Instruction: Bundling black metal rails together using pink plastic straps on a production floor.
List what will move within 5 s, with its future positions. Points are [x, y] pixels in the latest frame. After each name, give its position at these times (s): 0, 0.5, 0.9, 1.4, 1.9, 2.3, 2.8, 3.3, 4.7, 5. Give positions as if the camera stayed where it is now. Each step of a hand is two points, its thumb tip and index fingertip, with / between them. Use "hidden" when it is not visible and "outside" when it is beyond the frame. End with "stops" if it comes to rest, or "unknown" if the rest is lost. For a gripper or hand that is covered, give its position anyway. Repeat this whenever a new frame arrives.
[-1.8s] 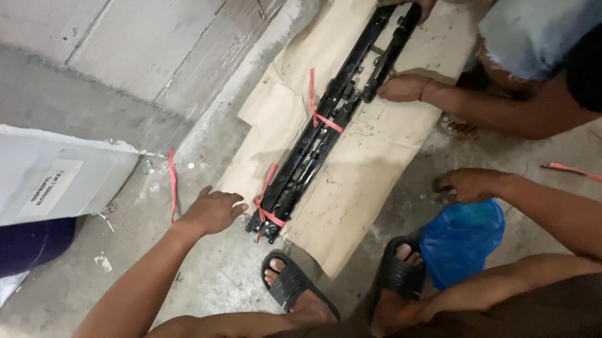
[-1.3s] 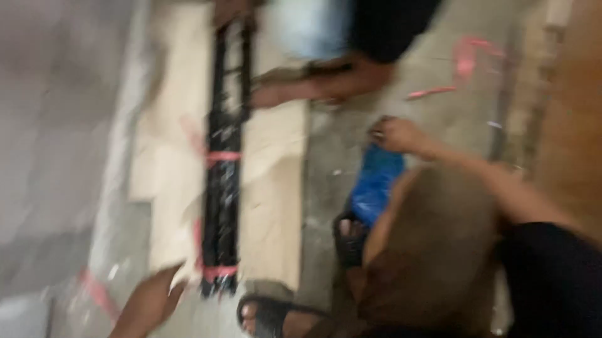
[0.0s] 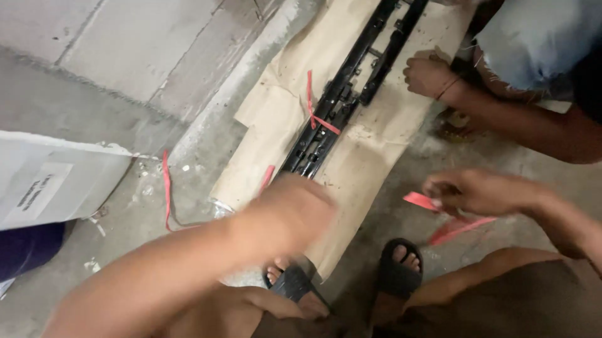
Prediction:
short pink plastic strap: [425, 202] [301, 143] [323, 111] [301, 171] [320, 196] stops
tangled bunch of pink straps: [461, 227] [361, 176] [353, 184] [340, 181] [393, 223] [485, 183] stops
right hand: [427, 199]/[431, 203] [324, 139]/[304, 131] [313, 198]/[334, 205] [238, 125]/[224, 121] [359, 196]/[354, 194] [365, 190]/[364, 182] [382, 177]/[383, 161] [398, 202]/[389, 185] [416, 176]/[417, 165] [394, 149]/[403, 157]

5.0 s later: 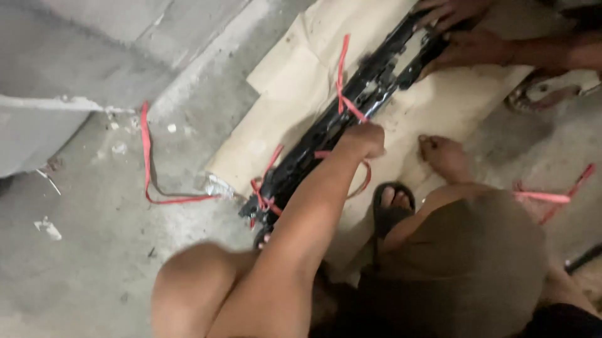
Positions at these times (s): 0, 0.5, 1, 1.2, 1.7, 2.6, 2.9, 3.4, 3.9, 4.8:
left hand: [378, 155]/[374, 152] [369, 146]/[341, 97] [368, 136]/[339, 87] [369, 134]/[343, 89] [364, 132]/[340, 87] [367, 124]/[336, 87] [363, 128]/[334, 88] [365, 130]/[332, 90] [361, 130]/[334, 89] [365, 130]/[345, 80]
right hand: [419, 149]/[424, 158] [403, 154]/[410, 150] [411, 139]/[420, 126] [411, 125]/[413, 111] [394, 122]/[391, 111] [418, 98]/[412, 55] [409, 92]/[392, 41] [432, 72]/[420, 16] [400, 97]/[372, 67] [394, 113]/[361, 70]

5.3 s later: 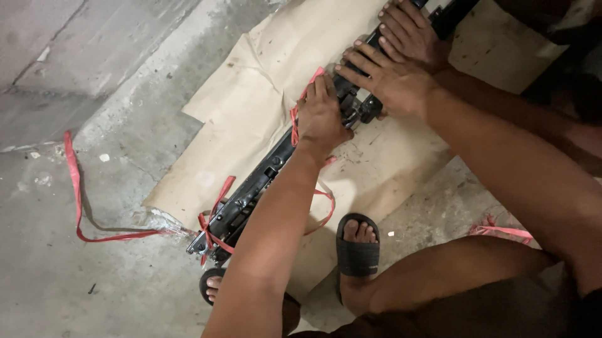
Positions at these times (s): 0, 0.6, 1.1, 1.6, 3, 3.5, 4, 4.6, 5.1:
bundle of black metal rails: [318, 127] [318, 123] [310, 128] [308, 131] [316, 138] [313, 138] [316, 142] [312, 146] [305, 146]
left hand: [349, 136]/[325, 73] [348, 137]/[318, 74] [338, 144]/[306, 91] [332, 151]/[301, 100] [305, 190]/[271, 144] [309, 193]/[274, 143] [300, 190]/[273, 144] stops
right hand: [381, 120]/[338, 66] [383, 107]/[396, 92] [383, 85]/[384, 102] [391, 109]/[386, 110] [308, 147]/[284, 134] [313, 152]/[283, 136] [302, 157]/[279, 138] [298, 157]/[278, 139] [325, 173]/[311, 146]

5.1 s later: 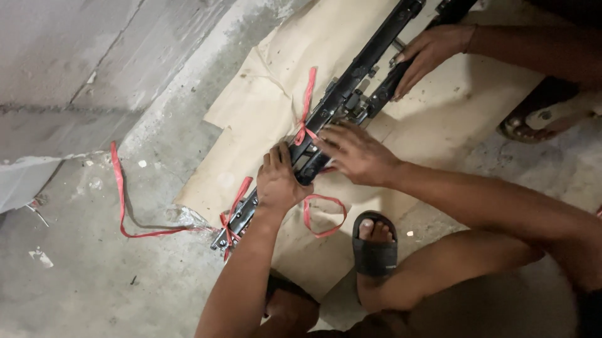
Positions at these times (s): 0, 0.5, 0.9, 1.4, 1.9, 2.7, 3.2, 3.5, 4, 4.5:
left hand: [307, 185]/[282, 142] [307, 184]/[282, 140] [307, 182]/[283, 141] [307, 180]/[284, 142] [308, 182]/[285, 142] [314, 172]/[273, 140] stops
right hand: [333, 167]/[317, 141] [377, 119]/[376, 109] [383, 122]/[382, 111] [382, 126]/[385, 117] [377, 123]/[378, 117] [380, 136]/[376, 110] [382, 136]/[378, 112] [380, 134]/[377, 110] [380, 132]/[382, 102] [390, 120]/[386, 93]

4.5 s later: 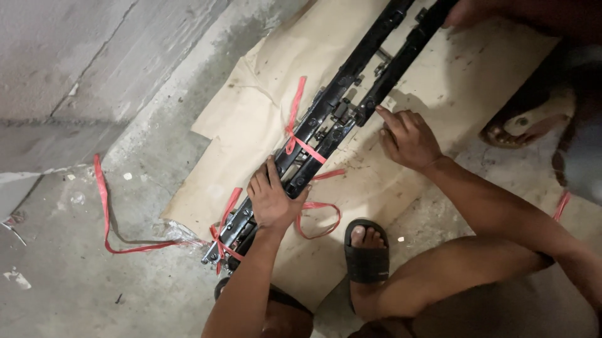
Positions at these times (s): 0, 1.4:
right hand: [385, 133]/[380, 106] [369, 159]/[356, 138]

